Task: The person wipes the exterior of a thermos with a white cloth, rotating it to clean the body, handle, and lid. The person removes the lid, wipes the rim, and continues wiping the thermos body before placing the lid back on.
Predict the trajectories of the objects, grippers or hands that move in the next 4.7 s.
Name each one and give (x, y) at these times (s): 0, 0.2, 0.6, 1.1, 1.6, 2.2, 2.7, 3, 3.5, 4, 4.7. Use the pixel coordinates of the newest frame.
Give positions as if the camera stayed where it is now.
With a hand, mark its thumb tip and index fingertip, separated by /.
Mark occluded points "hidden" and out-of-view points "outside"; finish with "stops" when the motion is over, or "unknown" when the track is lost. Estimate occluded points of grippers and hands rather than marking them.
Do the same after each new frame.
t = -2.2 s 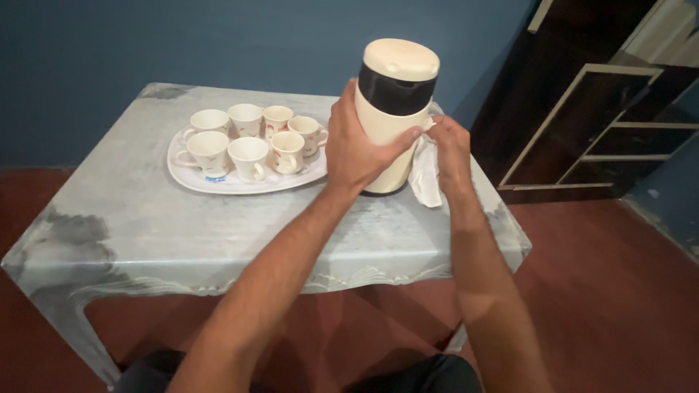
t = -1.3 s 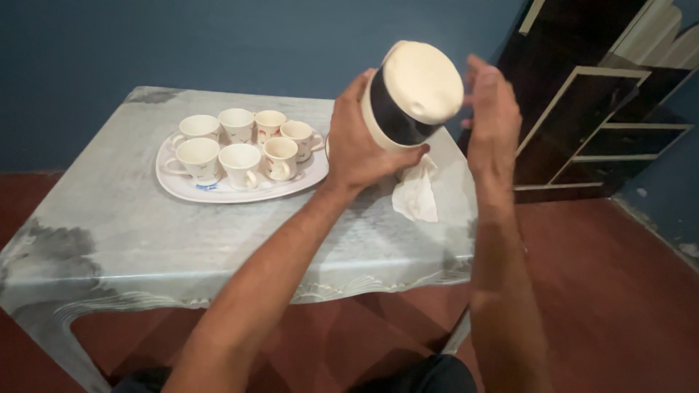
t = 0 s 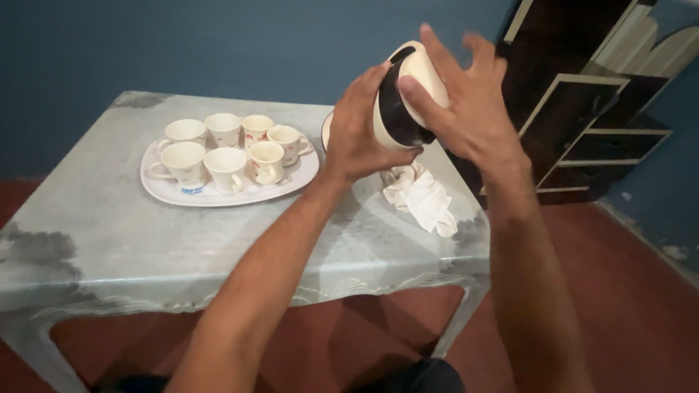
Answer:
cream thermos with black rim: (378, 118) (376, 117) (380, 109) (373, 113) (360, 104) (367, 111) (376, 134) stops
cream and black thermos lid: (424, 82) (419, 87) (413, 77) (396, 66) (392, 45) (448, 71) (445, 105) (421, 134) (362, 159) (356, 177) (356, 170)
white cloth: (421, 198) (421, 198) (421, 198) (421, 198) (421, 198) (421, 198) (421, 198) (421, 198) (421, 198) (421, 213) (352, 145)
left hand: (415, 149)/(384, 65) (415, 147)/(382, 67) (413, 142)/(368, 63) (410, 136)/(357, 62) (404, 124)/(347, 62) (400, 119)/(319, 64) (397, 130)/(318, 74) (382, 138)/(357, 105) (346, 138)/(357, 133) (317, 169)/(350, 150) (333, 139)/(360, 129)
right hand: (410, 89)/(430, 34) (409, 99)/(412, 36) (388, 88)/(399, 15) (380, 87)/(392, 32) (403, 64)/(393, 24) (497, 68)/(457, 52) (495, 95)/(445, 84) (465, 119)/(419, 112) (424, 132)/(407, 149) (417, 199)/(411, 184) (369, 145)/(362, 119)

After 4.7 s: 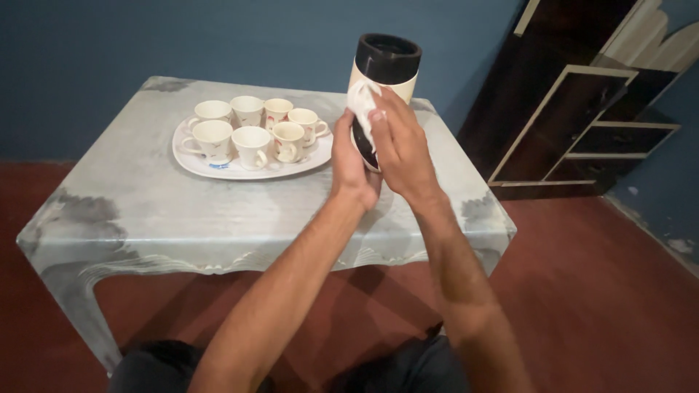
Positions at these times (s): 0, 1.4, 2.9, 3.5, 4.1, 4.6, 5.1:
cream and black thermos lid: (366, 142) (379, 121) (368, 110) (364, 104) (368, 103) (352, 89) (381, 104)
white cloth: (365, 107) (387, 93) (379, 74) (384, 74) (378, 70) (381, 97) (405, 73)
left hand: (345, 113)/(370, 105) (366, 98)/(372, 88) (356, 81)/(363, 66) (344, 74)/(357, 60) (345, 72)/(351, 54) (340, 69)/(331, 47) (371, 85)/(366, 59)
right hand: (379, 115)/(373, 93) (389, 96)/(382, 99) (382, 98)/(382, 68) (380, 98)/(378, 79) (399, 77)/(376, 66) (380, 98)/(366, 99) (408, 84)/(390, 73)

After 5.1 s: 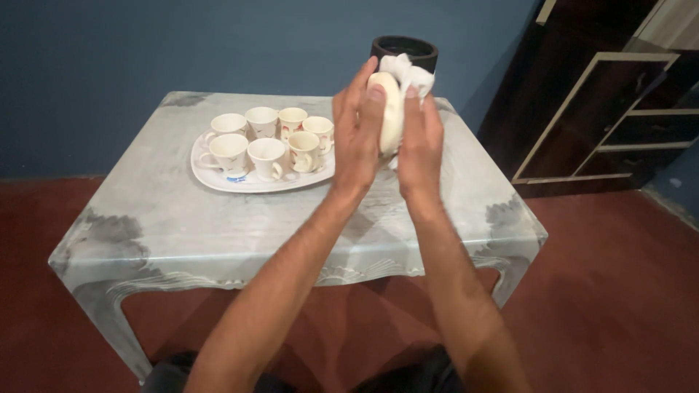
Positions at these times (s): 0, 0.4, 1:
cream and black thermos lid: (387, 114) (375, 124) (371, 130)
white cloth: (407, 83) (428, 92) (400, 102)
left hand: (375, 96)/(369, 68) (388, 112)/(352, 95) (337, 115)/(366, 95)
right hand: (414, 92)/(395, 82) (428, 103)/(426, 83) (401, 117)/(390, 100)

